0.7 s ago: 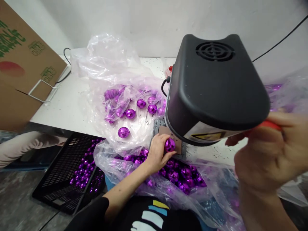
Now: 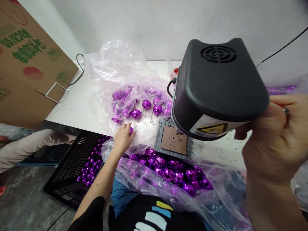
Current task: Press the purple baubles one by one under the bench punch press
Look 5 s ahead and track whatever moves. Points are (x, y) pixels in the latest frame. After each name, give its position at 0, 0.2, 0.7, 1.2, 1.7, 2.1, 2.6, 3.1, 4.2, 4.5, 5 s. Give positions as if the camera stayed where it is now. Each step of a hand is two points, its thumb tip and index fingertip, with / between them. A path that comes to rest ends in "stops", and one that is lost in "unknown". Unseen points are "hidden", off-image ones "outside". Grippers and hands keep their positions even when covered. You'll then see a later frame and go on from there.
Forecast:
red-handled press lever: (284, 112) (283, 107) (279, 97) (279, 97) (278, 96) (279, 96) (278, 103) (237, 161) (259, 136) (268, 127) (265, 124)
purple faceted bauble: (130, 130) (134, 130) (165, 143) (169, 135) (174, 136) (178, 137) (176, 136) (175, 136) (177, 136) (174, 173) hidden
left hand: (134, 130)/(131, 123) (129, 121)/(137, 124) (160, 138)/(165, 138) (172, 138)/(169, 129) (178, 140)/(176, 131) (181, 141)/(181, 132) (182, 141)/(179, 133) (181, 142)/(180, 134) (181, 142)/(178, 131) (179, 179)/(179, 161) (187, 176)/(190, 162)
right hand: (258, 101)/(240, 111) (261, 97)/(246, 100) (265, 82)/(245, 97) (268, 83)/(248, 97) (267, 85)/(244, 96) (268, 84)/(243, 93) (264, 98)/(243, 99) (217, 152)/(220, 153) unknown

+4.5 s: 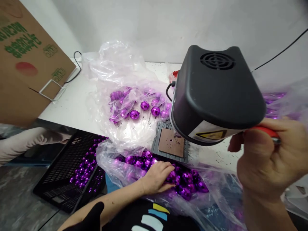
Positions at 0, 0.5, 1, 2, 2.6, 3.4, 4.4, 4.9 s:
red-handled press lever: (262, 133) (259, 131) (265, 105) (265, 106) (265, 105) (235, 166) (257, 142) (273, 126)
purple faceted bauble: (155, 111) (155, 111) (156, 110) (171, 136) (172, 139) (171, 140) (172, 140) (172, 164)
left hand: (175, 182)/(176, 164) (183, 179)/(187, 164) (157, 114)/(159, 108) (173, 139)/(172, 132) (179, 144)/(176, 134) (179, 145)/(176, 136) (179, 145)/(177, 135) (176, 169)/(175, 154)
right hand: (247, 126)/(235, 125) (242, 127)/(236, 121) (249, 98)/(240, 98) (251, 98)/(240, 101) (251, 96)/(240, 99) (215, 154)/(218, 155) (199, 152)/(196, 153) (243, 114)/(238, 112)

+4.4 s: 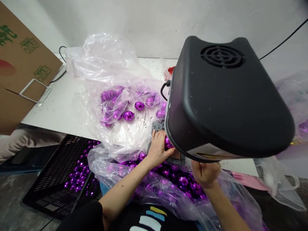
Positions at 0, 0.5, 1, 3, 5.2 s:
red-handled press lever: (269, 155) (291, 137) (284, 135) (286, 112) (257, 168)
purple faceted bauble: (169, 142) (169, 173) hidden hidden hidden
purple faceted bauble: (128, 116) (128, 116) (128, 116) (171, 141) (171, 142)
left hand: (176, 147)/(174, 137) (174, 173)/(173, 157) (165, 170)/(152, 165) (176, 145)/(174, 137) (175, 147)/(172, 136)
right hand: (198, 156)/(195, 158) (253, 122)/(245, 117) (249, 124)/(246, 119) (272, 99)/(249, 100) (222, 158)/(222, 151)

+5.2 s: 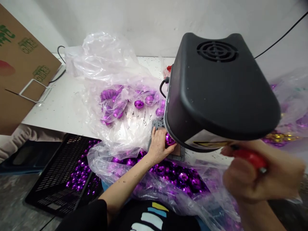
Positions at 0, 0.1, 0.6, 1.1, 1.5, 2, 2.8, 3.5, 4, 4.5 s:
red-handled press lever: (250, 158) (266, 138) (270, 131) (275, 125) (278, 110) (275, 103) (277, 104) (273, 125) (239, 165) (221, 169)
purple faceted bauble: (139, 104) (139, 104) (139, 104) (137, 113) (157, 139) (162, 136) (169, 139) (170, 139) (169, 141) (167, 143)
left hand: (174, 144)/(171, 134) (174, 151)/(172, 139) (153, 121)/(154, 120) (143, 116)/(140, 109) (161, 135)/(162, 134) (166, 138)/(163, 129) (172, 142)/(170, 134) (175, 143)/(173, 135) (175, 144)/(173, 136) (174, 144)/(172, 132)
right hand: (218, 151)/(218, 145) (245, 143)/(234, 132) (242, 123)/(239, 117) (244, 117)/(239, 113) (256, 96)/(239, 102) (260, 91)/(238, 101) (264, 90)/(238, 101) (249, 118)/(240, 112) (219, 154)/(220, 155) (207, 158)/(205, 157)

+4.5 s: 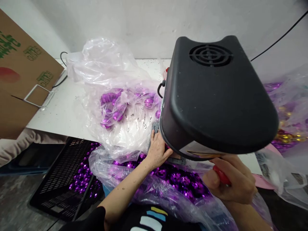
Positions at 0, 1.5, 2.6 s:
right hand: (208, 164)/(206, 162) (203, 165)/(204, 160) (270, 123)/(241, 121)

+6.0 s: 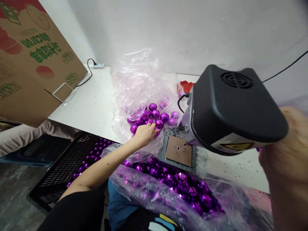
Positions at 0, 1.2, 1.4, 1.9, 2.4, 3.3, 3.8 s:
red-handled press lever: hidden hidden hidden hidden (288, 135) (234, 178) (254, 176)
purple faceted bauble: (156, 131) (174, 143) (179, 144) (182, 148) stops
left hand: (159, 130)/(155, 129) (178, 144)/(176, 138) (182, 148)/(179, 139) (185, 152)/(185, 141) (186, 153)/(185, 142) (189, 153)/(187, 142) (186, 153)/(185, 141)

